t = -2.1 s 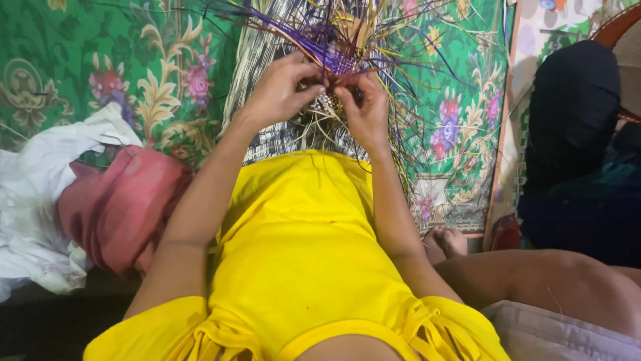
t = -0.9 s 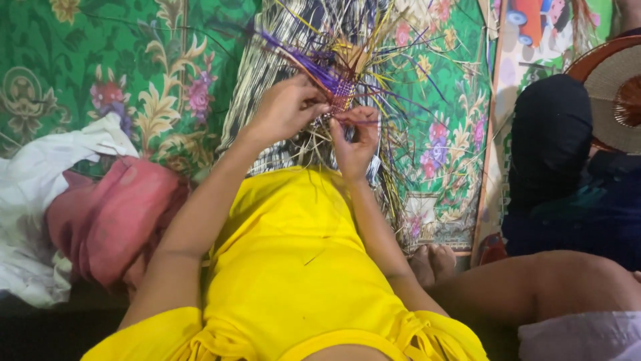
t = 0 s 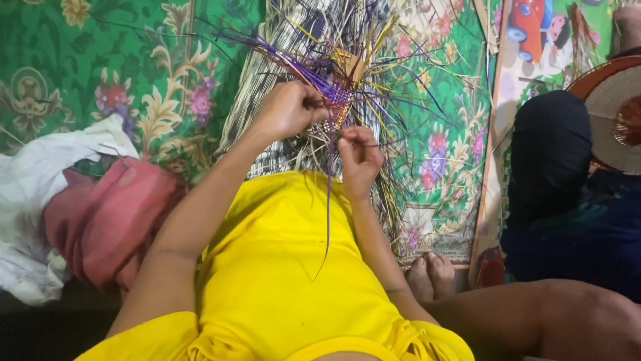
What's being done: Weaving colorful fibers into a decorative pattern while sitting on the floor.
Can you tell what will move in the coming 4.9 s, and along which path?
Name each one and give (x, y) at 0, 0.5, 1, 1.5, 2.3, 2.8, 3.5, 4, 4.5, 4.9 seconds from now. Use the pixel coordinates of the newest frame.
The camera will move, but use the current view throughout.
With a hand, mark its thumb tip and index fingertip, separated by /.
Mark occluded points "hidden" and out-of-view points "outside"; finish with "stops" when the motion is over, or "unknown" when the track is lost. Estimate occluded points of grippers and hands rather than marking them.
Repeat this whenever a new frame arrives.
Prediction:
left hand: (329, 126)/(319, 117) (329, 130)/(317, 107) (330, 135)/(301, 94) (332, 144)/(311, 131) (322, 116)/(316, 117) (333, 119)/(322, 116) (328, 114)/(321, 109) (334, 120)/(326, 115) (330, 120)/(326, 116) (329, 122)/(333, 113)
right hand: (340, 138)/(343, 137) (316, 157)/(311, 160) (325, 122)/(334, 116) (325, 131)/(344, 113) (423, 96)/(428, 90) (365, 128)/(366, 108) (336, 112)/(337, 108) (349, 119)/(351, 115) (348, 118)/(355, 115) (349, 128)/(341, 122)

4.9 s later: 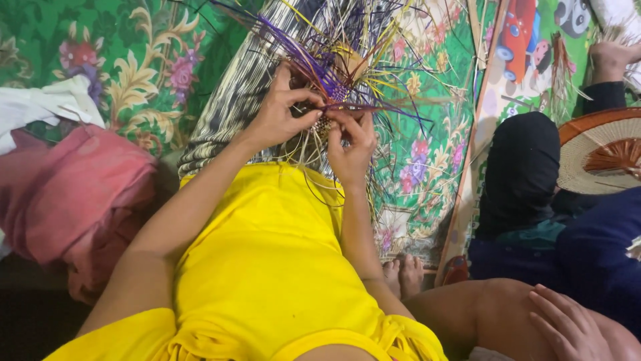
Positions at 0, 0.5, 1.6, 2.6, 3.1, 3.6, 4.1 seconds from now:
left hand: (318, 114)/(323, 105) (318, 118)/(322, 108) (323, 95)/(327, 75) (327, 79)/(326, 80) (248, 53)/(210, 31) (309, 112)/(308, 100) (309, 121)/(310, 104)
right hand: (337, 123)/(330, 115) (325, 108)/(325, 110) (363, 132)/(361, 124) (334, 110)/(337, 109) (340, 116)/(345, 116) (340, 117)/(338, 113) (337, 128)/(331, 121)

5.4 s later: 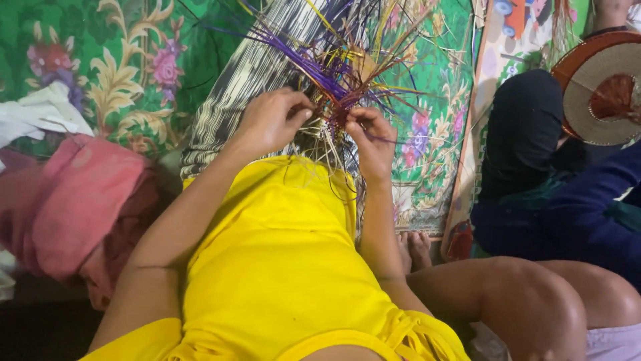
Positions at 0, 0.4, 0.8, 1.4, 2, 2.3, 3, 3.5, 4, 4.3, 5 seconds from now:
left hand: (309, 117)/(308, 114) (310, 118)/(312, 114) (326, 121)/(322, 117) (321, 100)/(310, 95) (315, 111)/(320, 107) (314, 114)/(316, 108) (345, 119)/(335, 120) (312, 119)/(315, 113) (319, 118)/(319, 110) (324, 112)/(322, 107) (319, 109)/(316, 104)
right hand: (346, 121)/(353, 111) (346, 122)/(335, 115) (325, 121)/(329, 108) (338, 122)/(340, 124) (343, 118)/(342, 116) (360, 127)/(357, 117) (340, 131)/(345, 123) (338, 114)/(338, 114) (371, 126)/(381, 109) (369, 114)/(388, 105) (327, 120)/(335, 117)

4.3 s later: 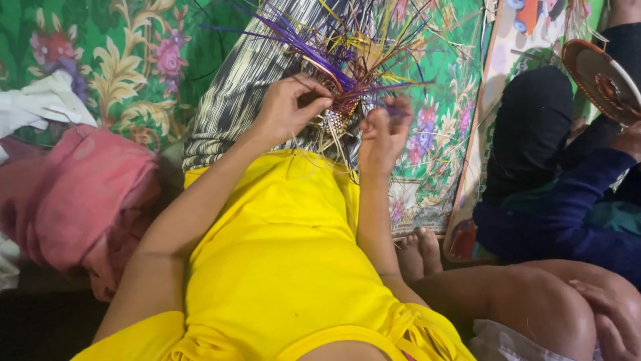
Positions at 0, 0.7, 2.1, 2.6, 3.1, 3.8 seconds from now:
left hand: (332, 105)/(330, 100) (327, 102)/(324, 97) (328, 103)/(324, 100) (327, 97)/(326, 92) (329, 104)/(331, 77) (339, 104)/(340, 83)
right hand: (377, 109)/(397, 99) (334, 113)/(342, 111) (343, 110)/(346, 101) (336, 107)/(336, 102) (336, 111)/(336, 106) (366, 126)/(367, 126)

